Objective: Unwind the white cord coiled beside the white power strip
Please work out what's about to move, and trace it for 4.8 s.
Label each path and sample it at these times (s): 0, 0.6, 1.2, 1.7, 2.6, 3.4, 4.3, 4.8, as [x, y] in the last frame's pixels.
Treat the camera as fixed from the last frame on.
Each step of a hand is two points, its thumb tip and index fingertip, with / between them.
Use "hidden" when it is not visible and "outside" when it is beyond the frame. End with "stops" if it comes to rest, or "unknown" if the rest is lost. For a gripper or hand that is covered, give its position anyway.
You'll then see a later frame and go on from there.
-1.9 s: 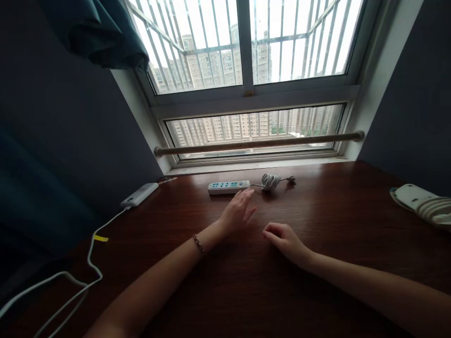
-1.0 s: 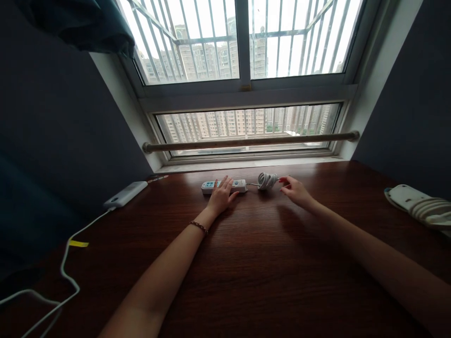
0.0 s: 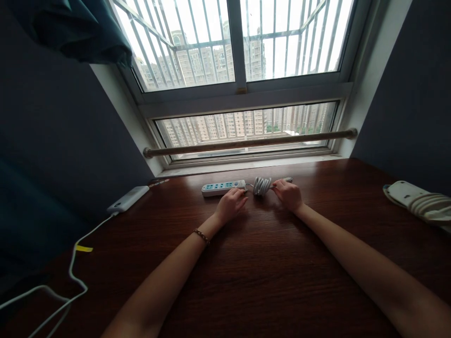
coiled white cord with plug: [262, 186] [254, 193] [265, 201] [264, 203] stops
left hand: [247, 199]/[247, 193] [255, 200]/[248, 191] [269, 209]/[259, 206] [266, 207]/[256, 211] [264, 209]/[257, 211] [252, 202]/[257, 207] [256, 207]/[260, 205] [257, 207]/[261, 205]
right hand: [272, 187]/[274, 187] [259, 198]/[265, 202] [273, 209]/[270, 211] [276, 210]/[268, 209] [276, 206]/[274, 205] stops

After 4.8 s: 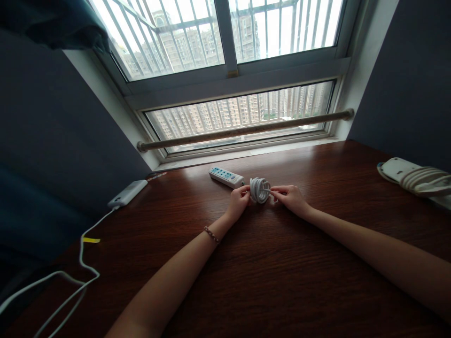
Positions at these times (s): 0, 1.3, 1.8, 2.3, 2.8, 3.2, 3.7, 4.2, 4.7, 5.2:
right hand: [271, 192]/[269, 191] [274, 188]/[275, 190] [283, 180]/[285, 181] [280, 180]/[283, 183] [274, 186]/[276, 185] [272, 189]/[275, 188] [267, 197]/[265, 187] [264, 213]/[263, 190] [266, 209]/[263, 192] [268, 208]/[263, 198]

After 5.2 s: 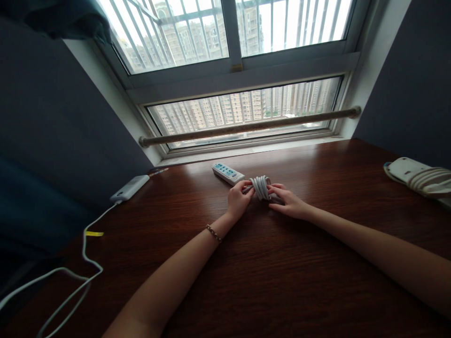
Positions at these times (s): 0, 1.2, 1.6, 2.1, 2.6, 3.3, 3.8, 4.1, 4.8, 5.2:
left hand: [255, 188]/[254, 184] [244, 181]/[246, 182] [251, 186]/[252, 181] [250, 185]/[250, 180] [248, 185]/[250, 180] [243, 183]/[244, 181] [244, 183]/[245, 182] [250, 185]/[249, 179] [254, 194]/[255, 186] [253, 189]/[254, 189]
right hand: [271, 206]/[266, 196] [266, 213]/[256, 195] [266, 211]/[258, 189] [267, 209]/[252, 199] [260, 203]/[251, 192] [262, 204]/[253, 193] [263, 204]/[255, 191] [262, 206]/[258, 187] [273, 188]/[284, 181] [275, 187]/[285, 180]

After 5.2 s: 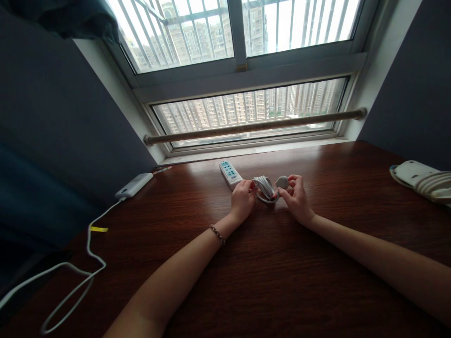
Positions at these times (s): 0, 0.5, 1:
right hand: [278, 187]/[288, 181] [284, 181]/[294, 176] [297, 168]/[308, 165]

